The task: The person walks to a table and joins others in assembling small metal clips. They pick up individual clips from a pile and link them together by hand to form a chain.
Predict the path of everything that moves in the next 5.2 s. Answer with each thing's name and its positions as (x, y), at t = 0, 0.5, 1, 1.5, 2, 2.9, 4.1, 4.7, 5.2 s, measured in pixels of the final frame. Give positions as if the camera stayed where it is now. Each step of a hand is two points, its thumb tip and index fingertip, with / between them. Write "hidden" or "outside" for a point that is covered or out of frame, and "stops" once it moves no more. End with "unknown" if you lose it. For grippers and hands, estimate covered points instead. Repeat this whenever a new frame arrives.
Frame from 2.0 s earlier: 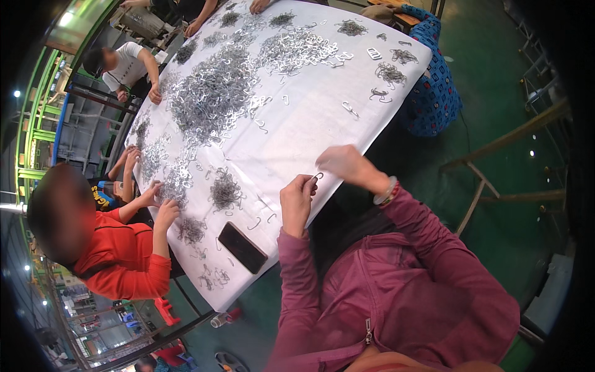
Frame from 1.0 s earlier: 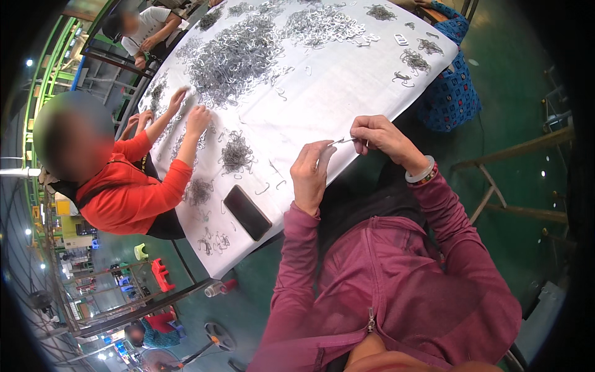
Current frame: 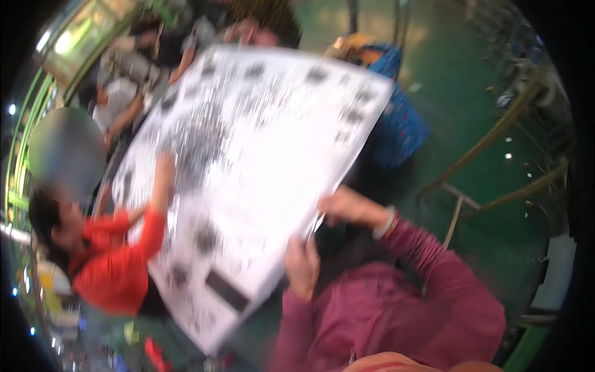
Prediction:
silver metal hook clip: (316, 224) (318, 224) (314, 229) (308, 225) (310, 226) (301, 225) (302, 222) (333, 231) (287, 226)
left hand: (310, 236)/(306, 240) (313, 239)/(313, 236) (315, 242)/(315, 242) (307, 242)/(309, 238) (307, 240)/(311, 236) (302, 239)/(308, 236) (312, 231)/(310, 227) (336, 233)/(332, 232) (289, 228)/(289, 232)
right hand: (319, 202)/(322, 210) (321, 208)/(331, 214) (314, 212)/(329, 217) (308, 209)/(324, 215) (312, 209)/(328, 213) (299, 209)/(316, 212) (302, 204)/(302, 203) (328, 158)/(326, 158) (290, 220)/(280, 205)

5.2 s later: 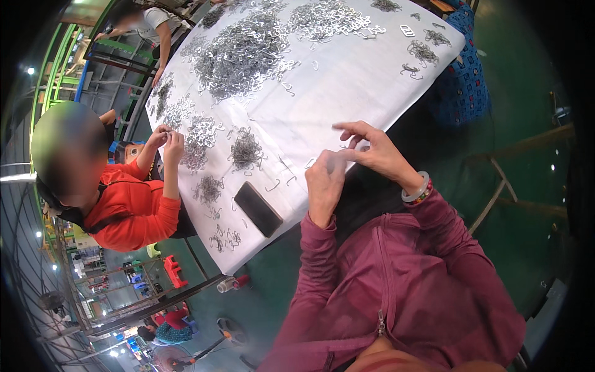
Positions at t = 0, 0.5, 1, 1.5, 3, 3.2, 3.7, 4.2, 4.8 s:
silver metal hook clip: (342, 152) (356, 149) (350, 156) (345, 148) (364, 156) (368, 147) (378, 142) (373, 142) (371, 139)
left hand: (341, 155)/(340, 160) (350, 161)/(347, 162) (348, 165)/(351, 168) (335, 159)/(340, 169) (367, 174)/(365, 177) (369, 165)/(365, 170) (382, 160)/(377, 163) (380, 161)/(374, 164) (372, 160)/(370, 161)
right hand: (345, 147)/(337, 128) (360, 135)/(353, 130) (343, 142)/(340, 141) (348, 133)/(344, 127) (361, 142)/(359, 139) (370, 129)/(367, 126) (382, 126)/(372, 121) (373, 128)/(362, 125) (373, 121)/(365, 119)

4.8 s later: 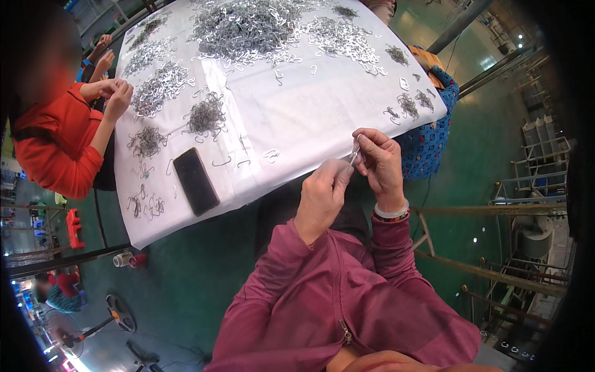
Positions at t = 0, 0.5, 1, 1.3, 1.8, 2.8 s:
silver metal hook clip: (355, 151) (356, 157) (345, 155) (335, 158) (331, 160) (345, 151)
left hand: (351, 169)/(346, 170) (351, 169)/(350, 170) (340, 166)/(335, 169) (331, 170)/(330, 175) (329, 173)/(326, 180) (342, 162)/(340, 159)
right hand: (362, 136)/(355, 132) (363, 137)/(356, 134) (351, 135)/(344, 130) (344, 139)/(336, 138) (334, 145)/(327, 144) (349, 138)/(347, 133)

